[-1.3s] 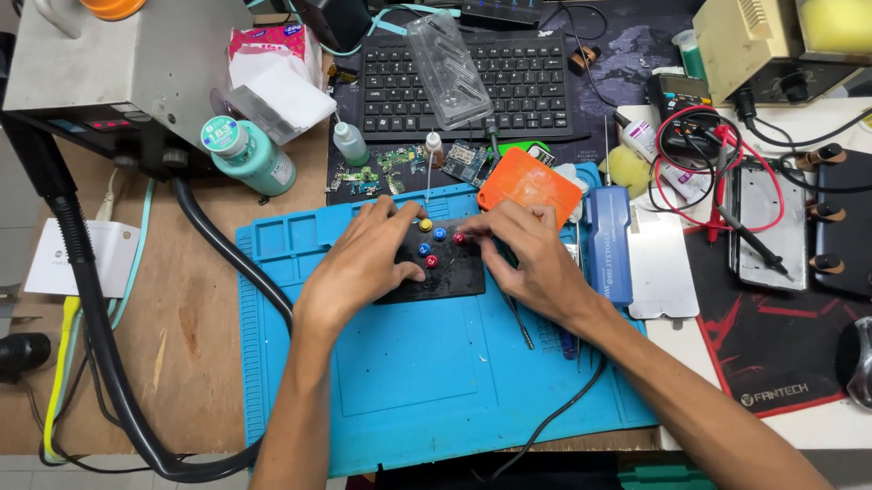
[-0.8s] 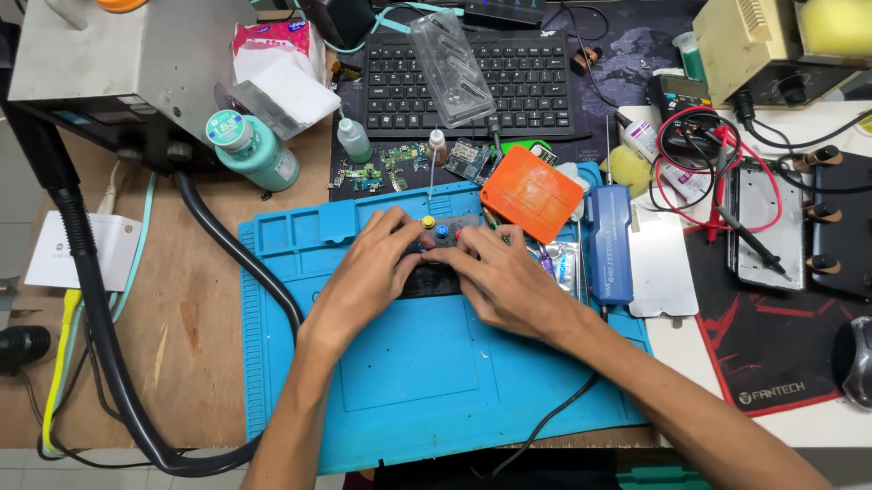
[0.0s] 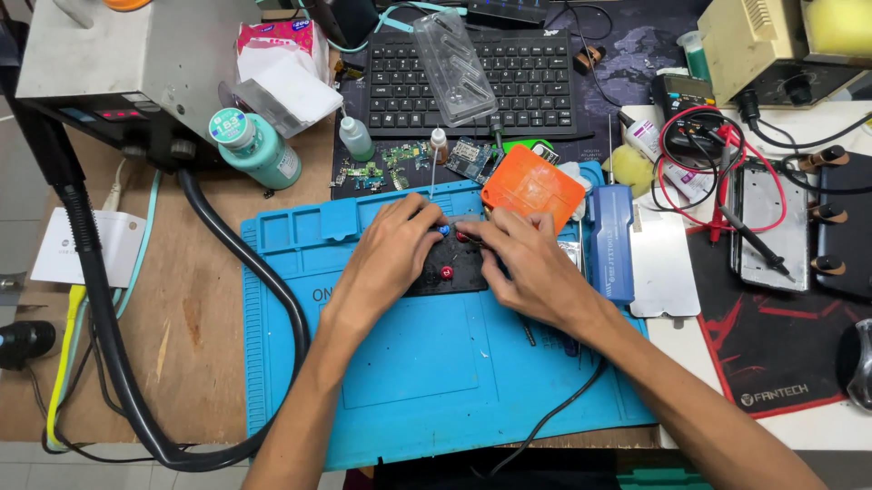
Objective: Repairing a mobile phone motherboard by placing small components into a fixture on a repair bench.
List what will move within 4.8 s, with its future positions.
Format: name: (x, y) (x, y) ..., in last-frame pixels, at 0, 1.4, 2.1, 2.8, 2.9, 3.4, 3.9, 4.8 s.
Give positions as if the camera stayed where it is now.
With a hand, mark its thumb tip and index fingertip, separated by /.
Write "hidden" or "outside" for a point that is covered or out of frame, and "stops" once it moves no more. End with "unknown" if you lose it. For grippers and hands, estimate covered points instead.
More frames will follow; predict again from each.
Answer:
left hand: (434, 233)/(440, 228) (406, 228)/(414, 228) (408, 229)/(421, 225) (403, 238)/(413, 239) (402, 247)/(409, 246) (410, 257)/(406, 254) (418, 255)/(410, 255) (433, 271)/(433, 237)
right hand: (486, 252)/(461, 230) (441, 249)/(433, 233) (445, 250)/(447, 224) stops

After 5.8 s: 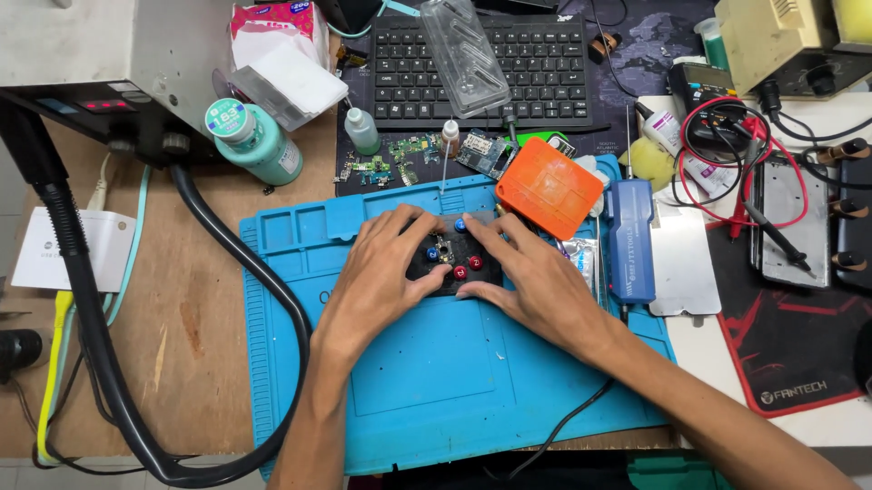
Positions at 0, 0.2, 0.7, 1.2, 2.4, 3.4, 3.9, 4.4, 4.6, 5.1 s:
blue magnetic fixture pin: (459, 225) (453, 229) (445, 238) stops
left hand: (443, 269)/(448, 233) (443, 269)/(448, 233) (441, 273)/(443, 228) (439, 273)/(442, 226) (438, 271)/(437, 225) (438, 273)/(436, 226) (435, 270)/(437, 227) (423, 256)/(436, 225) stops
right hand: (466, 284)/(466, 224) (464, 286)/(460, 228) (464, 288)/(453, 233) (459, 280)/(459, 245) (460, 261)/(455, 251) (447, 278)/(438, 229) (451, 277)/(437, 228) (448, 269)/(439, 226) stops

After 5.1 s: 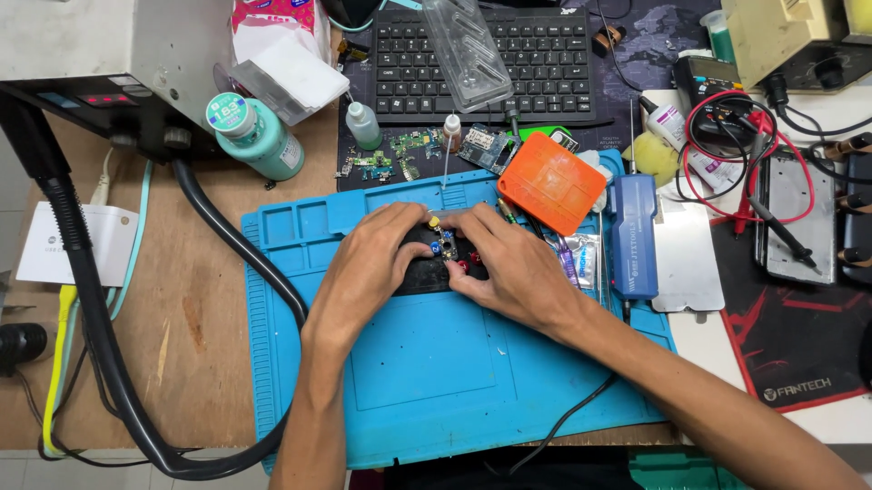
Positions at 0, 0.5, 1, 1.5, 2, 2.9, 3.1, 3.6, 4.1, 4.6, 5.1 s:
left hand: (427, 250)/(433, 223) (433, 255)/(436, 221) (434, 250)/(437, 220) (433, 251)/(436, 220) (433, 249)/(436, 220) (434, 243)/(439, 216) (435, 246)/(440, 216) (435, 248)/(439, 221) (432, 246)/(429, 248) (435, 261)/(443, 212) (435, 260)/(445, 217)

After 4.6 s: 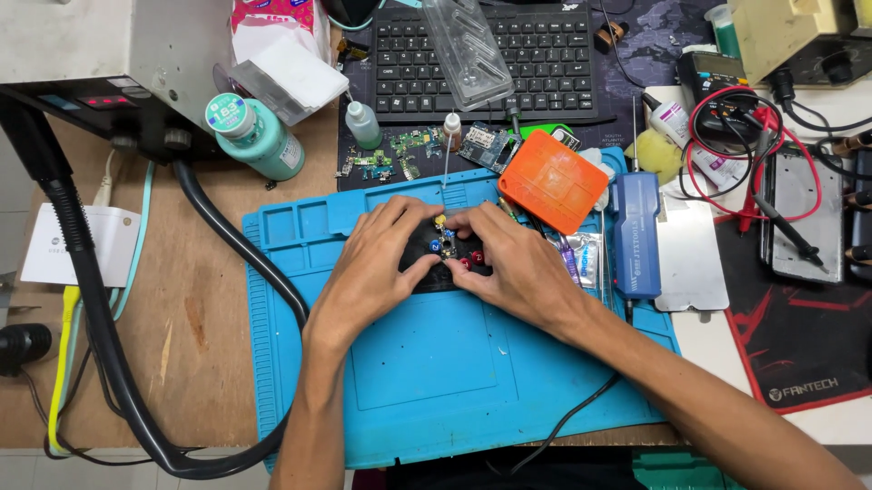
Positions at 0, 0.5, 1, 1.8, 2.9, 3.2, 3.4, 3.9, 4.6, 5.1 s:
left hand: (435, 261)/(443, 211) (435, 260)/(445, 217) (433, 256)/(444, 216) (435, 245)/(442, 216) stops
right hand: (451, 259)/(452, 222) (452, 260)/(451, 221) (453, 263)/(452, 223) (451, 261)/(450, 224) (451, 261)/(449, 225) (452, 260)/(449, 225) (452, 260)/(449, 224) (453, 261)/(450, 223) (468, 273)/(450, 226) (458, 269)/(450, 225)

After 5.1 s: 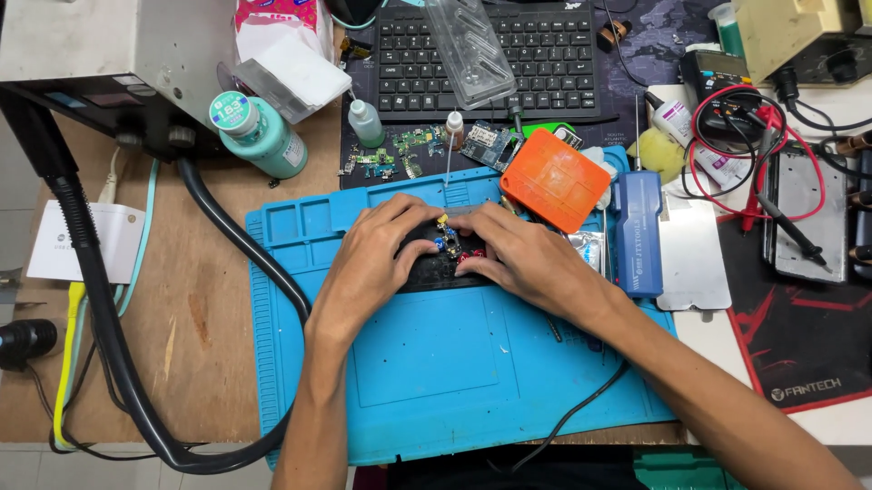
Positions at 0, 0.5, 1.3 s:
left hand: (437, 244)/(445, 214) (447, 264)/(445, 219) (446, 262)/(444, 219)
right hand: (460, 266)/(452, 223) (465, 268)/(455, 226) (464, 266)/(470, 255)

